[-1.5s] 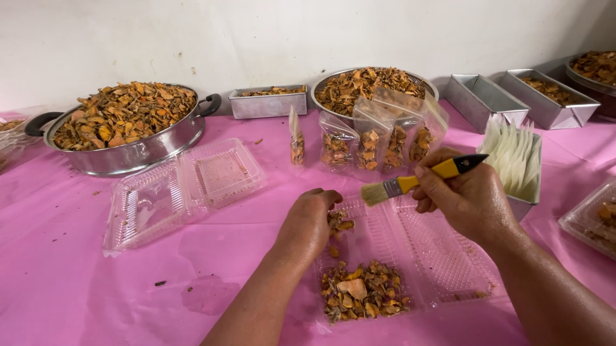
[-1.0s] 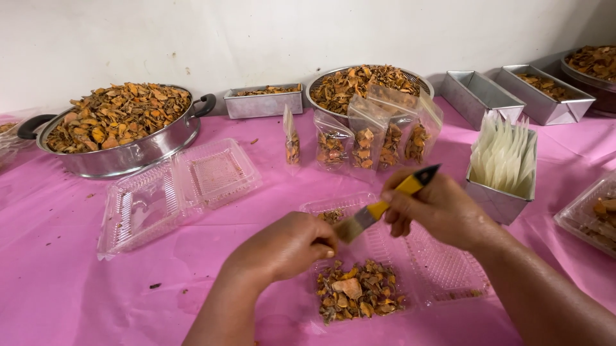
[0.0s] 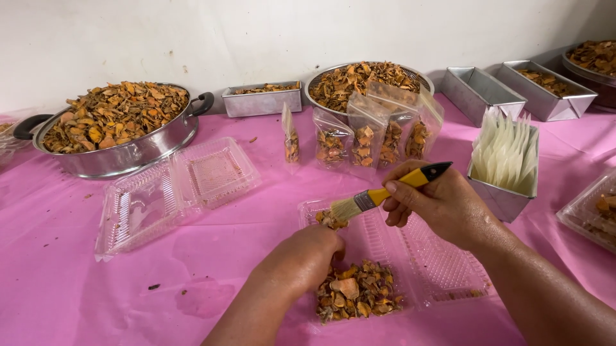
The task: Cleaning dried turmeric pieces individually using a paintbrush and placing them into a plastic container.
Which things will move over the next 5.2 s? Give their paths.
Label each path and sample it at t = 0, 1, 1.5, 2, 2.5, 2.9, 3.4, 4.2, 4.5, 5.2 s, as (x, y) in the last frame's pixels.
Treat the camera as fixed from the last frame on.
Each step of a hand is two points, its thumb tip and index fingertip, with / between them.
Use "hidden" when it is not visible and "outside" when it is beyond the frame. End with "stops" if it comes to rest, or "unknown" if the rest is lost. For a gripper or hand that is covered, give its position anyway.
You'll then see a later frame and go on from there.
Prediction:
yellow-handled paintbrush: (391, 190) (415, 172) (413, 176) (422, 165) (423, 166) (424, 165) (405, 188) (399, 193) (425, 160) (428, 164)
large pale turmeric slice: (346, 286) (346, 286) (346, 286) (346, 286) (355, 282) (362, 278) (352, 225) (336, 202) (347, 200) (329, 204)
left hand: (318, 272)/(338, 275) (331, 197)/(326, 183) (335, 205)/(339, 193) (356, 284)/(373, 261) (355, 284)/(367, 285) (355, 285)/(382, 268) (342, 222)/(345, 197) (333, 204)/(330, 180) (335, 201)/(331, 177) (332, 205)/(338, 187)
right hand: (388, 186)/(381, 188) (418, 167)/(409, 172) (411, 166)/(404, 174) (421, 158)/(417, 163) (422, 157)/(419, 164) (423, 156)/(420, 162) (413, 173)/(408, 183) (409, 183)/(404, 187) (431, 156)/(423, 167) (430, 155)/(424, 162)

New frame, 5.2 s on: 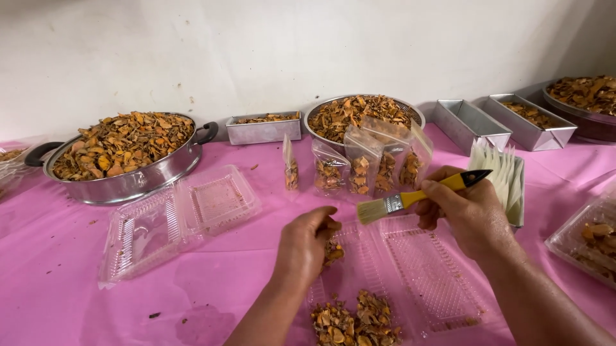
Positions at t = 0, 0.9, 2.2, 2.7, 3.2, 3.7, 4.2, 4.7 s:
yellow-handled paintbrush: (422, 194) (421, 197) (423, 212) (416, 223) (425, 213) (409, 204) (413, 200) (419, 197)
thin dried turmeric slice: hidden hidden (366, 275) (347, 251) (347, 238) (335, 227) (332, 245) (340, 246)
left hand: (332, 232)/(338, 215) (365, 317)/(373, 317) (363, 280)/(365, 272) (350, 251)/(351, 243) (343, 242)/(348, 233) (334, 232)/(335, 221) (327, 244)/(328, 248) (339, 248)/(353, 233)
right hand: (423, 185)/(417, 192) (418, 186)/(416, 191) (431, 206)/(421, 212) (421, 222)/(411, 220) (427, 197)/(424, 204) (415, 198)/(409, 202) (412, 192)/(409, 198) (418, 188)/(416, 193)

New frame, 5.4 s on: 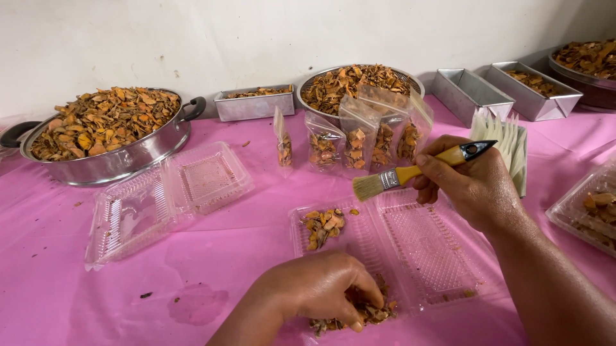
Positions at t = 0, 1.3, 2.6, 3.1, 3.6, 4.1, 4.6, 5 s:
yellow-handled paintbrush: (422, 169) (420, 165) (418, 189) (415, 173) (415, 199) (423, 181) (401, 197) (410, 184)
long dried turmeric slice: hidden hidden (337, 219) (343, 219) (338, 223) (344, 224) (327, 214) (329, 204)
left hand: (359, 328)/(381, 306) (359, 291)/(369, 299) (339, 220)/(342, 206) (337, 216)/(343, 200) (342, 223)/(346, 205) (344, 220)/(341, 202) (333, 209)/(329, 192) (327, 201)/(323, 188)
right hand: (418, 159)/(415, 163) (418, 157)/(414, 163) (422, 178)/(416, 185) (422, 168)/(418, 177) (418, 185)/(414, 192) (425, 172)/(419, 177) (410, 187)/(404, 191) (415, 175)/(411, 178)

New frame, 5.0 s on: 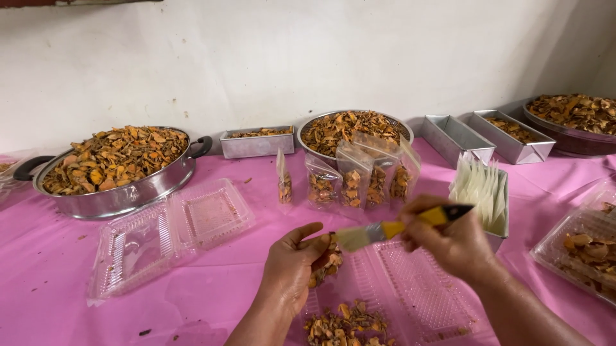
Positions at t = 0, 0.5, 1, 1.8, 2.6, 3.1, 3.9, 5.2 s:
yellow-handled paintbrush: (402, 225) (414, 213) (415, 207) (436, 191) (430, 193) (434, 191) (407, 250) (416, 210)
small orange turmeric chip: hidden hidden hidden hidden hidden (350, 316) (338, 276) hidden
left hand: (326, 239)/(321, 226) (328, 242)/(327, 228) (322, 238)/(321, 219) (364, 290)/(359, 283) (349, 318)/(358, 302) (351, 317)/(357, 331) (343, 267)/(344, 260) (294, 262)/(309, 260)
right hand: (407, 217)/(403, 219) (418, 201)/(416, 210) (417, 196)/(413, 204) (440, 178)/(437, 188) (431, 184)/(428, 193) (436, 181)/(433, 191) (404, 238)/(402, 245) (414, 200)/(413, 205)

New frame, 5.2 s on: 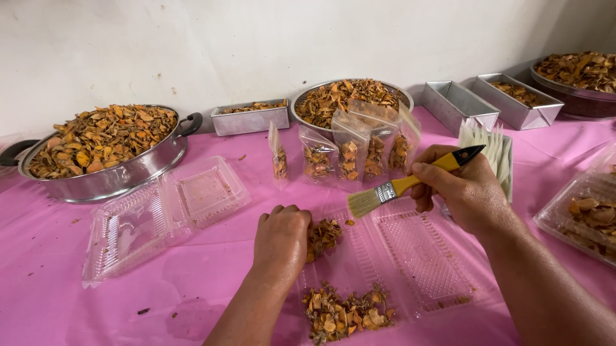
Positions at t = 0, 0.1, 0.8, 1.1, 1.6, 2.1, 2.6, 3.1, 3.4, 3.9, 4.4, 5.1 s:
yellow-handled paintbrush: (416, 179) (418, 176) (411, 180) (415, 178) (417, 179) (403, 201) (400, 203) (406, 193) (404, 207) (408, 184) (413, 181) (414, 182)
orange dried turmeric piece: hidden hidden hidden hidden (347, 279) (345, 248) (337, 228) (335, 223) (338, 221) (341, 222) (333, 236) hidden
left hand: (292, 238)/(307, 236) (298, 240)/(313, 234) (353, 299)/(344, 306) (341, 316)/(358, 303) (357, 291)/(360, 288) (348, 243)/(349, 240) (334, 221)/(336, 220) (329, 217)/(332, 214) (331, 218)/(331, 213) (336, 218)/(339, 213) (332, 230)/(334, 233) (343, 321)/(366, 297)
right hand: (414, 168)/(412, 174) (416, 167)/(414, 172) (409, 168)/(407, 174) (414, 168)/(411, 173) (419, 166)/(416, 174) (407, 189)/(405, 199) (403, 189)/(401, 198) (405, 184)/(403, 193) (403, 192)/(402, 200) (413, 175)/(408, 182) (412, 168)/(408, 178) (413, 169)/(410, 176)

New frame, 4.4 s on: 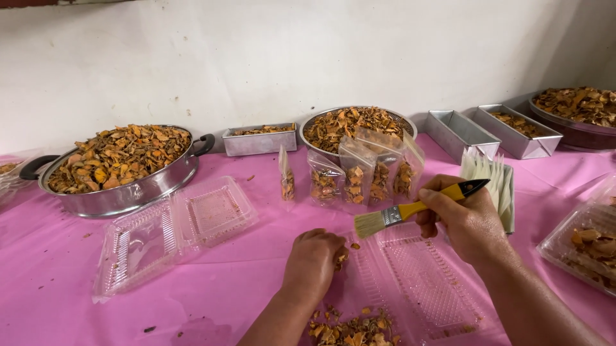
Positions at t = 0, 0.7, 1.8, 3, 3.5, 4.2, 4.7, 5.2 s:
yellow-handled paintbrush: (421, 206) (422, 206) (424, 203) (414, 224) (411, 242) (403, 243) (418, 219) (399, 228)
brown dried turmeric piece: hidden hidden hidden (349, 266) (349, 272) (345, 272) (344, 254) (330, 236)
left hand: (341, 251)/(343, 254) (353, 342)/(375, 318) (354, 336)/(382, 326) (353, 280)/(351, 225) (357, 290)/(342, 224) (362, 298)/(345, 220) (343, 257)/(319, 214) (331, 242)/(318, 219)
right hand: (420, 193)/(416, 203) (421, 194)/(418, 201) (424, 191)/(421, 197) (416, 211)/(413, 220) (412, 226)/(411, 236) (408, 232)/(407, 241) (419, 210)/(417, 224) (404, 226)/(396, 226)

